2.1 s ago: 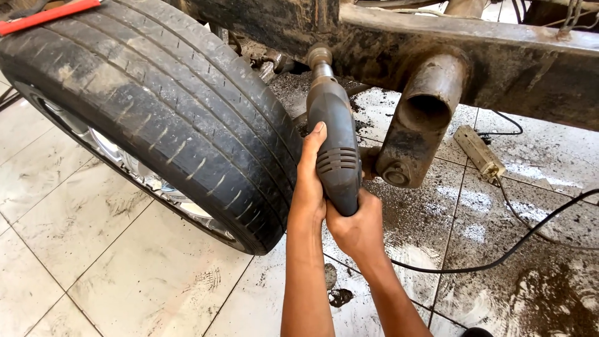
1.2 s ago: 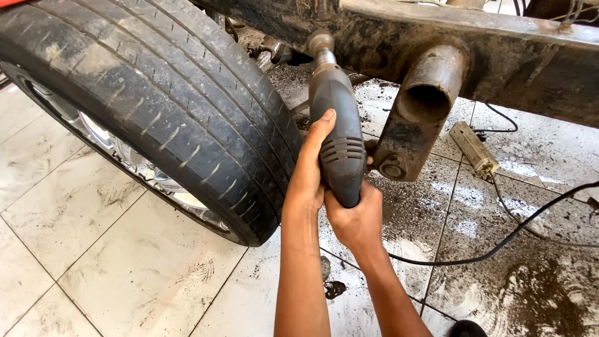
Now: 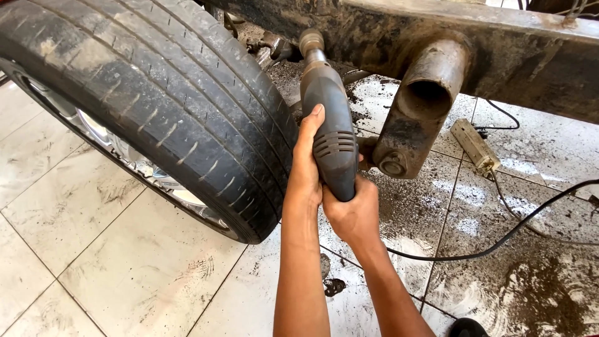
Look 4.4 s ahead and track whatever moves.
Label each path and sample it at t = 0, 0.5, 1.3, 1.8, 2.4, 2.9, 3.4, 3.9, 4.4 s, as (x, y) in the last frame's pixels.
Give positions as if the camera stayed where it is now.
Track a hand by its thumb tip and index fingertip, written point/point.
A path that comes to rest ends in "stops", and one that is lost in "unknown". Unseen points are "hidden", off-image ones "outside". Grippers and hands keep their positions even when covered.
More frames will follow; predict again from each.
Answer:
dark grey Bosch corded drill with wire brush: (328, 116) (318, 120) (344, 109) (354, 113) (347, 118) (308, 117) (341, 113) (597, 97) (521, 124)
left hand: (315, 109)/(343, 120) (306, 110)/(336, 125) (335, 107)/(358, 116) (346, 113)/(364, 125) (335, 115)/(358, 128) (275, 111)/(325, 111) (307, 110)/(357, 108) (592, 104)/outside (538, 112)/(530, 121)
right hand: (327, 183)/(329, 186) (321, 184)/(322, 191) (330, 182)/(330, 183) (332, 188)/(330, 190) (324, 189)/(322, 190) (298, 205)/(312, 169) (350, 216)/(376, 168) (540, 206)/outside (487, 198)/(592, 154)

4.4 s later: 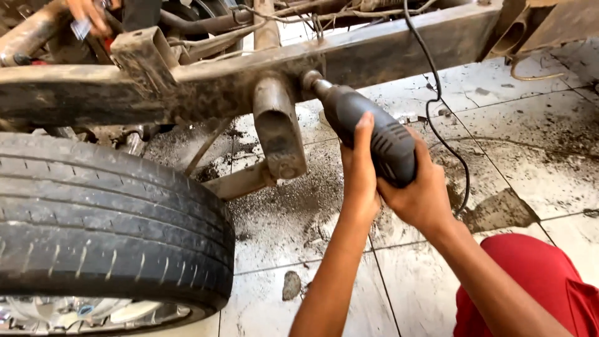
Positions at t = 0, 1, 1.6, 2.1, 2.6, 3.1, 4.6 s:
dark grey Bosch corded drill with wire brush: (365, 126) (356, 136) (350, 137) (349, 141) (347, 145) stops
left hand: (367, 121)/(369, 120) (343, 125)/(371, 131) (337, 126)/(362, 130) (335, 131)/(360, 132) (333, 134)/(358, 135) stops
right hand: (378, 175)/(404, 125) (365, 186)/(394, 136) (359, 186)/(384, 137) (360, 189)/(384, 140) stops

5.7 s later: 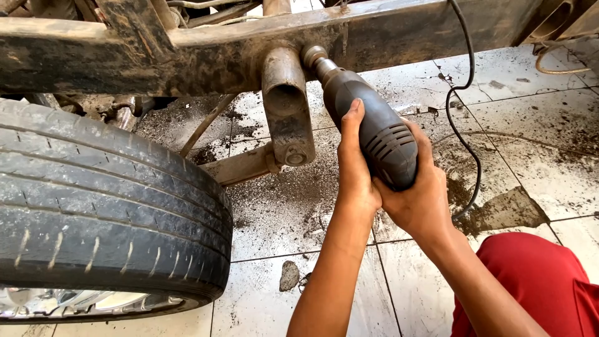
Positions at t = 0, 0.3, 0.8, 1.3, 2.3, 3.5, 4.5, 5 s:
dark grey Bosch corded drill with wire brush: (365, 120) (364, 116) (370, 121) (391, 119) (408, 111) (369, 107) (366, 116) (368, 121)
left hand: (355, 106)/(380, 111) (356, 105)/(379, 109) (360, 110)/(385, 115) (384, 106)/(405, 115) (402, 96)/(421, 106) (359, 94)/(383, 101) (355, 103)/(381, 108) (356, 109)/(382, 113)
right hand: (370, 174)/(407, 119) (370, 171)/(408, 117) (372, 177)/(410, 125) (390, 176)/(433, 126) (402, 169)/(449, 119) (371, 166)/(412, 112) (370, 171)/(407, 117) (372, 174)/(406, 122)

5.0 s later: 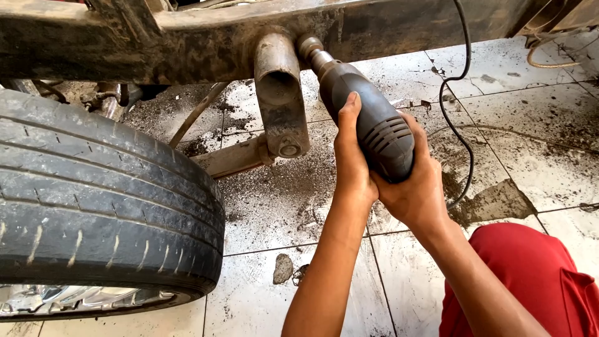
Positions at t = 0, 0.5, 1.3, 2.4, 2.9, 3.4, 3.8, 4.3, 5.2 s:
dark grey Bosch corded drill with wire brush: (363, 112) (362, 116) (377, 146) (374, 142) (381, 152) (388, 168) (365, 157) (335, 146) (326, 141)
left hand: (352, 99)/(377, 104) (351, 103)/(377, 108) (369, 135)/(389, 135) (361, 133)/(384, 132) (369, 147)/(388, 138) (379, 169)/(390, 155) (352, 156)/(366, 142) (311, 135)/(350, 129) (301, 129)/(341, 126)
right hand: (367, 167)/(403, 113) (366, 169)/(402, 116) (390, 198)/(418, 143) (387, 199)/(411, 139) (399, 209)/(421, 148) (417, 225)/(441, 163) (388, 213)/(415, 153) (355, 208)/(382, 143) (341, 202)/(368, 138)

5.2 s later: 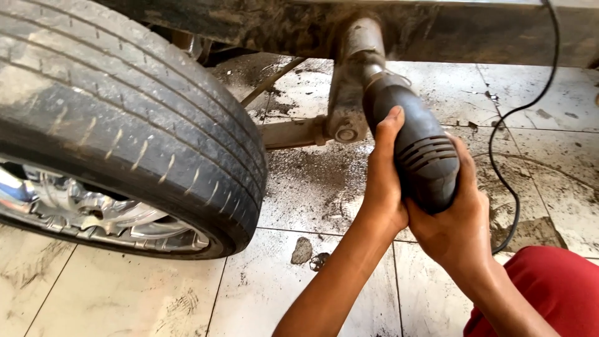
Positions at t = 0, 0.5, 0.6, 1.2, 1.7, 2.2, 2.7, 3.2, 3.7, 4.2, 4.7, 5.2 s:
dark grey Bosch corded drill with wire brush: (409, 131) (448, 172) (465, 177) (503, 186) (504, 172) (509, 165) (542, 138) (529, 143) (549, 142) (574, 136) (583, 132) (575, 133)
left hand: (394, 113)/(423, 121) (435, 158)/(471, 164) (452, 161)/(487, 167) (496, 166)/(516, 181) (501, 153)/(506, 167) (512, 145)/(505, 162) (589, 124)/(556, 129) (571, 128)/(549, 133) (578, 136)/(547, 129) (597, 133)/(566, 123) outside/(585, 126) outside/(578, 130)
right hand: (407, 192)/(454, 135) (457, 240)/(507, 172) (471, 247)/(524, 179) (506, 254)/(557, 191) (502, 239)/(547, 179) (503, 232)/(545, 170) (497, 221)/(551, 173) (483, 221)/(486, 208) (515, 227)/(515, 207) (549, 225)/(530, 214) (562, 223)/(534, 211) (551, 226)/(526, 222)

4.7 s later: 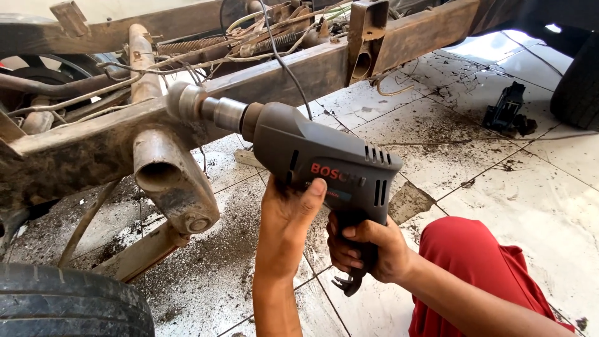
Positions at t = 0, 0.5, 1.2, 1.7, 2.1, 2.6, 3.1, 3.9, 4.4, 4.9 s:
dark grey Bosch corded drill with wire brush: (316, 161) (315, 162) (312, 167) (307, 167) (304, 166) (377, 101) (425, 89) (400, 93) (403, 90) (397, 97)
left hand: (318, 183)/(314, 158) (324, 185)/(312, 161) (324, 187)/(308, 155) (316, 178)/(305, 152) (283, 167)/(302, 151) (343, 153)/(332, 144) (351, 140)/(344, 139) (430, 132)/(393, 106) (428, 132)/(394, 100) (422, 134)/(399, 107)
right hand: (351, 230)/(336, 226) (349, 235)/(338, 236) (343, 240)/(337, 238) (337, 236)/(333, 230) (330, 241)/(325, 236) (380, 162)/(379, 169) (425, 139)/(422, 146) (404, 142)/(399, 149) stops

